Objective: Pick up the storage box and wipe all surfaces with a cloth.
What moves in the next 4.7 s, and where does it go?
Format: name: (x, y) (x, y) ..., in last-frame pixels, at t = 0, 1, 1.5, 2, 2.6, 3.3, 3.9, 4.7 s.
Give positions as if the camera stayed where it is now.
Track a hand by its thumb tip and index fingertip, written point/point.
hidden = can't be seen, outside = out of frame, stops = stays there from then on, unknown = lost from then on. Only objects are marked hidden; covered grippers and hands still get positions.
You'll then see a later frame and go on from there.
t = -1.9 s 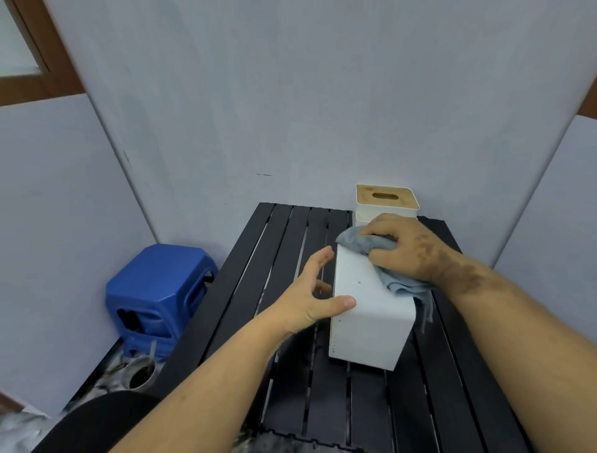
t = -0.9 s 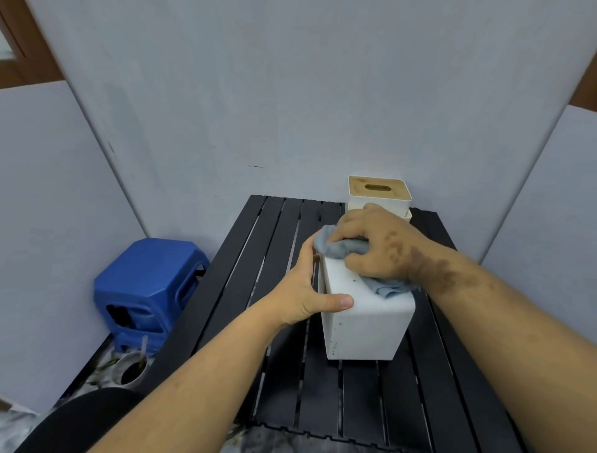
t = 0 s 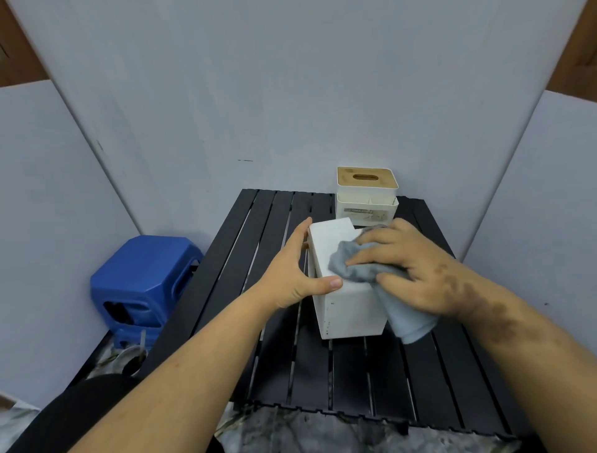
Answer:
white storage box with wooden lid: (349, 280) (355, 280) (347, 278) (339, 279) (342, 274) (340, 277) (308, 280) (288, 291)
light blue cloth: (384, 281) (366, 241) (384, 290) (386, 279) (379, 284) (376, 315) (369, 295) (314, 277)
left hand: (343, 281)/(312, 221) (347, 283)/(314, 221) (350, 283)/(320, 220) (340, 269)/(343, 222) (354, 272)/(341, 227) (366, 296)/(389, 232) (309, 297)/(311, 212) (284, 306)/(277, 229)
right hand: (379, 273)/(349, 270) (350, 220)/(346, 232) (383, 291)/(365, 260) (386, 269)/(384, 239) (386, 272)/(397, 245) (389, 298)/(398, 275) (366, 281)/(357, 256) (280, 258)/(266, 239)

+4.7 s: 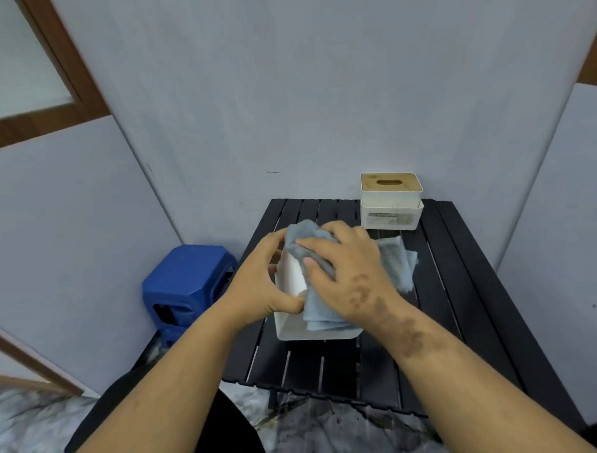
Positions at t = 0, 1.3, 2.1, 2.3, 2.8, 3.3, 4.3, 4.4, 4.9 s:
white storage box with wooden lid: (315, 288) (316, 294) (324, 293) (324, 293) (327, 289) (328, 291) (321, 282) (317, 284) (325, 289)
light blue cloth: (338, 274) (348, 280) (342, 261) (356, 264) (382, 299) (383, 299) (360, 280) (356, 277) (369, 275)
left hand: (312, 301)/(304, 233) (312, 306)/(295, 239) (312, 313)/(295, 243) (312, 312)/(293, 243) (301, 312)/(290, 249) (335, 297)/(340, 229) (320, 304)/(312, 233) (317, 305)/(307, 236) (310, 310)/(295, 244)
right hand: (307, 257)/(294, 241) (330, 289)/(307, 279) (322, 252)/(308, 244) (338, 251)/(323, 241) (381, 284)/(375, 264) (381, 287)/(373, 268) (346, 262)/(335, 241) (336, 259)/(320, 244) (352, 257)/(341, 250)

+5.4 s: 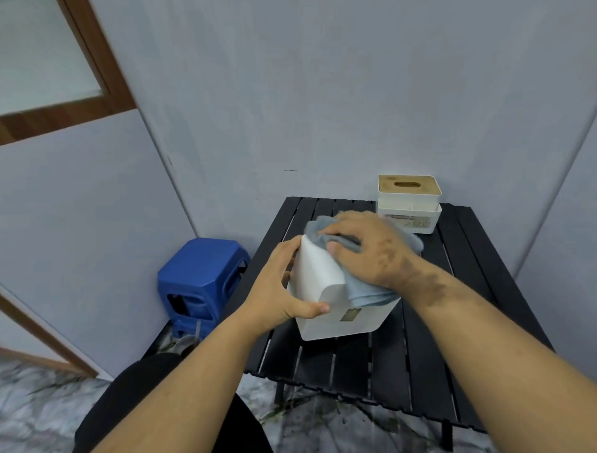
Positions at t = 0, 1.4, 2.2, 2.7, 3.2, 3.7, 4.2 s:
white storage box with wooden lid: (340, 288) (346, 302) (351, 301) (344, 297) (322, 284) (317, 284) (317, 284)
light blue cloth: (362, 259) (397, 287) (389, 329) (385, 308) (346, 311) (357, 321) (363, 315)
left hand: (330, 306)/(313, 241) (339, 328)/(354, 269) (352, 337)/(360, 271) (342, 322)/(348, 264) (310, 322)/(318, 244) (302, 316)/(310, 241) (303, 314)/(311, 241)
right hand: (329, 243)/(319, 236) (390, 270)/(394, 244) (390, 303)/(394, 277) (382, 282)/(385, 258) (324, 305)/(319, 273) (332, 316)/(330, 285) (353, 298)/(355, 272)

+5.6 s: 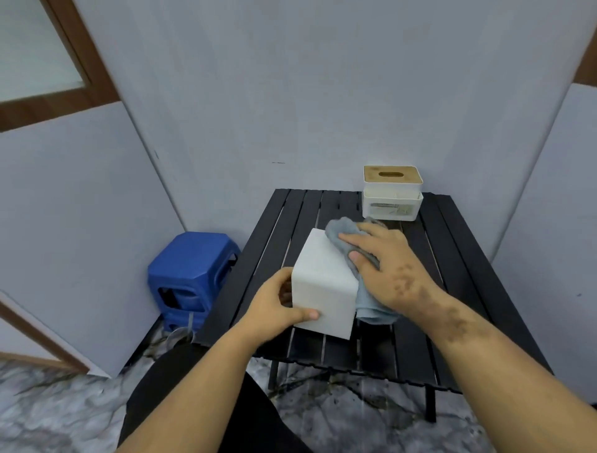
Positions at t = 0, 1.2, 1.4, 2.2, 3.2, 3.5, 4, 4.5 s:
white storage box with wooden lid: (326, 283) (384, 302) (381, 304) (375, 300) (361, 292) (363, 291) (361, 291) (316, 243)
light blue cloth: (364, 269) (439, 319) (437, 324) (436, 324) (423, 306) (422, 306) (418, 299) (358, 249)
left hand: (318, 317)/(309, 276) (388, 333)/(386, 286) (377, 330)/(372, 282) (364, 326)/(358, 284) (338, 278)/(346, 264) (344, 289)/(337, 274) (343, 331)/(342, 272) (299, 272)/(296, 225)
right hand: (353, 253)/(340, 233) (427, 307)/(417, 280) (416, 314)/(413, 285) (412, 324)/(432, 285) (400, 308)/(411, 275) (402, 307)/(407, 272) (385, 337)/(403, 262) (334, 276)/(352, 215)

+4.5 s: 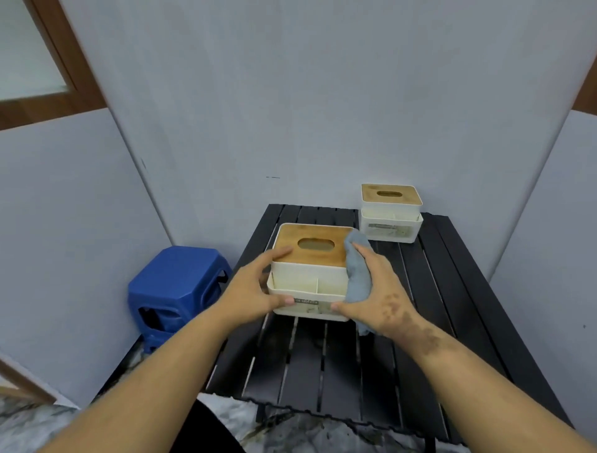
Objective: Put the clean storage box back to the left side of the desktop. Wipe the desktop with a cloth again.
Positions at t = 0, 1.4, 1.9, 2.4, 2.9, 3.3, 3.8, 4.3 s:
white storage box with wooden lid: (313, 271) (302, 205) stops
light blue cloth: (359, 278) (352, 219) (453, 326) (353, 296) (310, 424) (416, 341) (466, 363) (506, 358)
left hand: (294, 301)/(292, 249) (288, 227)/(282, 199) (288, 350)/(275, 316) (264, 346)/(269, 315) (258, 344)/(265, 313) (258, 344)/(264, 313) (272, 344)/(274, 314) (334, 356)/(325, 321)
right hand: (332, 308)/(353, 241) (337, 242)/(354, 193) (434, 351)/(442, 312) (330, 312)/(328, 294) outside/(291, 442) (397, 345)/(389, 335) (463, 390)/(450, 362) (493, 381)/(499, 346)

